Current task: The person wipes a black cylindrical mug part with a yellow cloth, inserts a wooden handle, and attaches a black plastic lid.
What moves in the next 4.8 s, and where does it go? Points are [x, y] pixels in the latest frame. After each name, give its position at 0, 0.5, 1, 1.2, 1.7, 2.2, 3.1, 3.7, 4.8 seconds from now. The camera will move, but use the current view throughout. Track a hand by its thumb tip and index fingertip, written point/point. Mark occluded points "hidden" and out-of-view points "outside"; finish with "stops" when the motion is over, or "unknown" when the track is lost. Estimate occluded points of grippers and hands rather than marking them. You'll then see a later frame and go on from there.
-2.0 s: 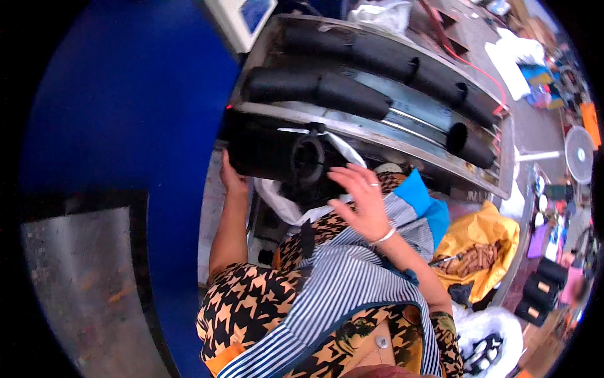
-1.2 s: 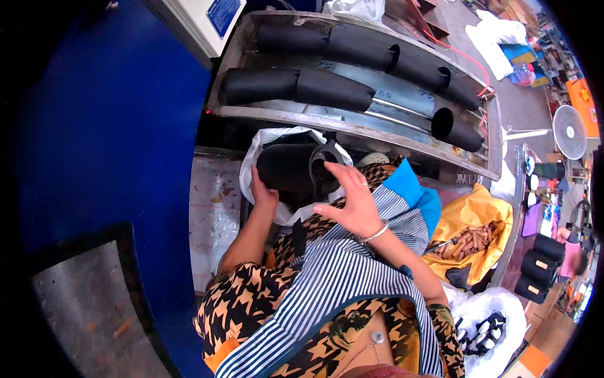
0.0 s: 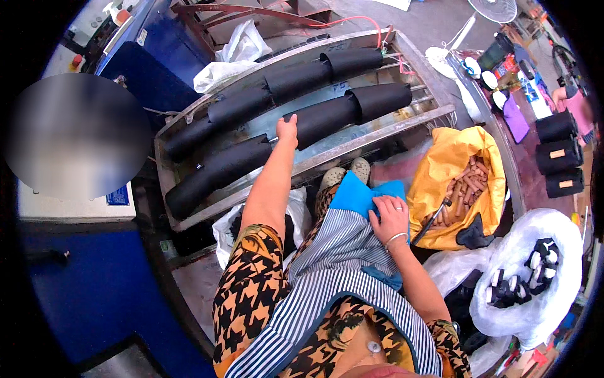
black cylindrical mug body: [236, 159] [226, 157] [244, 167] [245, 168] [241, 160] [257, 177] [235, 166] [247, 174] [440, 211]
yellow and gray cloth: [474, 235] [474, 235] [474, 235] [474, 235] [474, 235] [474, 235] [470, 231] [421, 208] [471, 143]
left hand: [292, 115]/[285, 117] [258, 150]/[261, 145] [223, 156]/[220, 139] [226, 157]/[219, 141] [217, 151]/[210, 135] [239, 150]/[227, 123] [231, 130]/[213, 125] [233, 159]/[224, 145] [371, 259]/[379, 266]
right hand: [371, 212]/[377, 200] [368, 210]/[373, 201] [365, 210]/[370, 203] [364, 209]/[370, 203] [365, 209]/[370, 203] [364, 211]/[366, 204] [480, 247]/[479, 239] [446, 189]/[434, 185] [451, 155]/[456, 145]

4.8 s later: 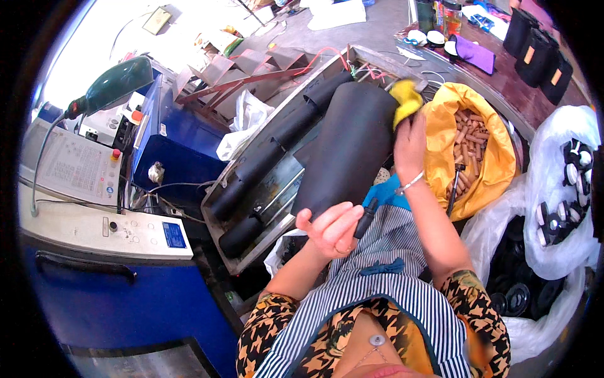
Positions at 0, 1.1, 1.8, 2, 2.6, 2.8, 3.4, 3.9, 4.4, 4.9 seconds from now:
black cylindrical mug body: [347, 151] [359, 195] [390, 196] [381, 202] [379, 202] [381, 203] [374, 208] [377, 204] [384, 206] [400, 202]
yellow and gray cloth: [405, 98] [341, 156] [475, 172] [505, 172] stops
wooden handle: hidden hidden hidden hidden hidden [458, 181] [378, 199] [348, 211] hidden hidden
left hand: [350, 219]/[354, 220] [319, 189]/[338, 189] [344, 205]/[341, 195] [335, 209]/[334, 199] [332, 209]/[330, 200] [335, 210]/[335, 200] [342, 212]/[341, 201] [319, 198]/[339, 207] [331, 209]/[344, 221] [326, 211]/[338, 224]
right hand: [395, 117]/[401, 108] [401, 156]/[376, 152] [484, 186]/[481, 173] [505, 173]/[504, 168] [462, 181]/[469, 179] [462, 186]/[463, 180] [385, 203]/[384, 193] [357, 219]/[356, 207] [349, 228]/[366, 234] [346, 240]/[358, 237]

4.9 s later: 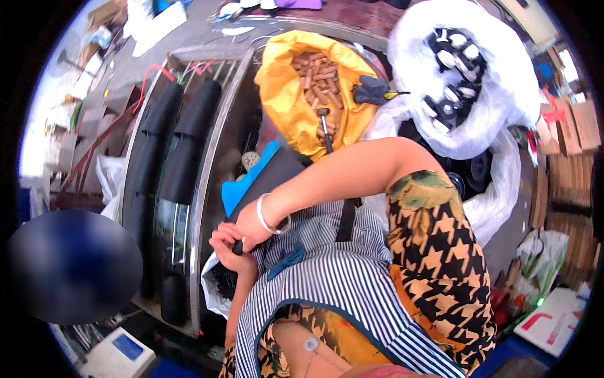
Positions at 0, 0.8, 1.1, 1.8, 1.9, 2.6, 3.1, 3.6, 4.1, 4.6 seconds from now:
black cylindrical mug body: [271, 183] [261, 195] [258, 198] [257, 196] [246, 193] [261, 213] [252, 181] [290, 183] [251, 179] [254, 163]
wooden handle: hidden [226, 213] [222, 215] [208, 208] [204, 213] [222, 185] [273, 210] [323, 225] [238, 209] [248, 203]
round black plastic base cap: hidden [446, 189] [442, 187] [289, 143] [276, 146] [305, 187] [300, 153] [328, 156] hidden hidden
black and white plastic lid: hidden hidden hidden hidden hidden hidden hidden [436, 105] [432, 107] [337, 147]
left hand: [209, 239]/[229, 242] [225, 232]/[207, 216] [225, 229]/[207, 217] [210, 227]/[198, 224] [207, 231]/[194, 229] [211, 205]/[216, 211] [234, 234]/[230, 230] [281, 236]/[291, 230] [240, 218]/[246, 212] [254, 199]/[263, 196]
right hand: [246, 252]/[256, 241] [426, 212]/[431, 196] [437, 217]/[437, 202] [301, 126]/[295, 124] [290, 138]/[280, 129] [332, 239]/[302, 203] [302, 141]/[279, 143] [312, 135]/[296, 144] [433, 106]/[443, 108] [364, 128]/[359, 124]

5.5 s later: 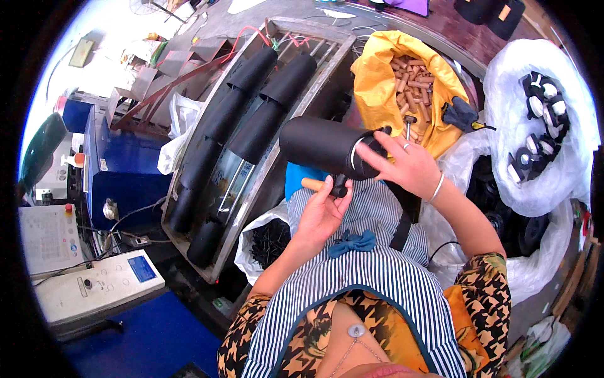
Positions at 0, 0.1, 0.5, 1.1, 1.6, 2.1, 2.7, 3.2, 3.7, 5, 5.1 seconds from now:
black cylindrical mug body: [327, 146] [328, 146] [335, 146] [335, 112] [474, 26] [480, 9] [488, 12] stops
yellow and gray cloth: [461, 114] [461, 114] [461, 114] [461, 114] [461, 114] [461, 114] [438, 155] [405, 177] [437, 157] [490, 59] [486, 51]
wooden handle: [314, 185] [317, 185] [321, 183] [338, 169] [484, 67] [498, 20] [512, 28] stops
round black plastic base cap: hidden hidden hidden [260, 87] [421, 20] hidden hidden hidden hidden hidden hidden
black and white plastic lid: [369, 154] [371, 154] [378, 154] [408, 145] [522, 39] hidden hidden hidden hidden hidden hidden
small hammer: [408, 130] [408, 130] [408, 130] [408, 130] [408, 130] [408, 130] [408, 130] [410, 131] [462, 118] hidden hidden
yellow bag of wooden handles: [409, 92] [409, 92] [409, 92] [409, 92] [409, 92] [409, 92] [408, 99] [414, 97] [413, 91] [431, 70] [427, 67]
left hand: [328, 178]/[337, 177] [330, 177]/[339, 177] [331, 176]/[340, 175] [358, 175]/[348, 165] [330, 164]/[324, 155] [324, 164]/[319, 163] [380, 133]/[364, 134] [394, 149]/[375, 146] [380, 123]/[386, 120] [416, 136]/[411, 127] [412, 134]/[411, 123]
right hand: [378, 179]/[366, 144] [368, 182]/[377, 137] [377, 177]/[388, 134] [377, 169]/[368, 169] [500, 59]/[499, 61] [483, 27]/[495, 30] [428, 134]/[433, 134] [407, 155]/[412, 153] [446, 131]/[456, 134] [502, 32]/[491, 27] [494, 20]/[484, 17]

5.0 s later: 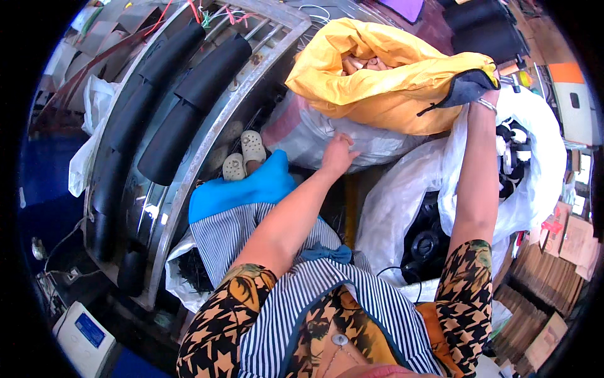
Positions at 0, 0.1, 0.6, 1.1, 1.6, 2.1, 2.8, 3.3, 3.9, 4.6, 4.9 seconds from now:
yellow and gray cloth: [467, 87] [465, 78] [465, 92] [464, 164] [443, 184] [431, 190] [362, 154] [388, 160] [383, 155] [376, 146] [376, 146]
small hammer: hidden hidden hidden [494, 121] [486, 148] [469, 160] [379, 106] [370, 119] stops
yellow bag of wooden handles: [387, 76] [384, 72] [387, 80] [385, 106] [389, 114] [380, 118] [381, 117] [376, 117] stops
left hand: [357, 151]/[352, 138] [351, 144]/[352, 132] [355, 135]/[355, 126] [339, 172]/[346, 153] [328, 110]/[305, 85] [353, 164]/[370, 139] [329, 154]/[328, 135] [282, 193]/[284, 173] [204, 307]/[202, 304] [210, 290]/[208, 287] [207, 284]/[203, 282]
right hand: [492, 65]/[482, 56] [488, 51]/[479, 44] [483, 64]/[475, 56] [473, 130]/[463, 121] [458, 154]/[457, 147] [447, 161]/[445, 161] [364, 113]/[366, 122] [394, 148]/[393, 142] [358, 158]/[359, 146] [220, 263]/[216, 260] [222, 260]/[217, 258]

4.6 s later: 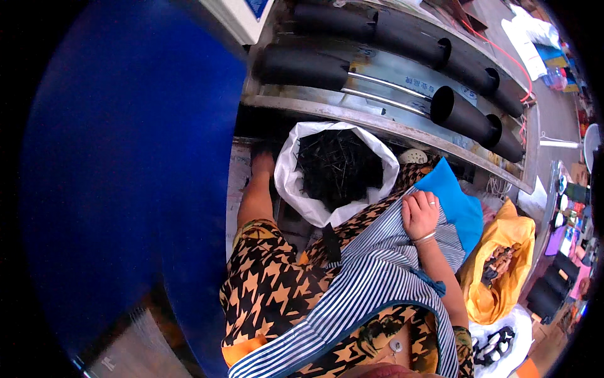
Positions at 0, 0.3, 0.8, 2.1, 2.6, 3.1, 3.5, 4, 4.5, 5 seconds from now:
black cylindrical mug body: hidden hidden [245, 184] [365, 179] [394, 125] [411, 92] stops
black cylindrical mug body: [302, 68] [302, 68] [302, 68] [302, 68] [302, 68] [302, 68] [299, 62] [352, 88] [327, 56] [319, 76]
left hand: [270, 159]/[269, 154] [274, 153]/[273, 146] [209, 195]/[207, 195] [328, 142]/[340, 145] [323, 100]/[337, 96] [372, 70]/[369, 67] [336, 78]/[333, 76] [339, 58]/[334, 44] [313, 27]/[307, 10] [321, 37]/[305, 10]
right hand: [404, 202]/[408, 199] [409, 205]/[411, 200] [403, 202]/[404, 195] [368, 222]/[372, 200] [419, 212]/[424, 207] [424, 213]/[427, 210] [423, 212]/[426, 209] [421, 212]/[424, 210] [429, 219]/[432, 213] [488, 276]/[491, 284]

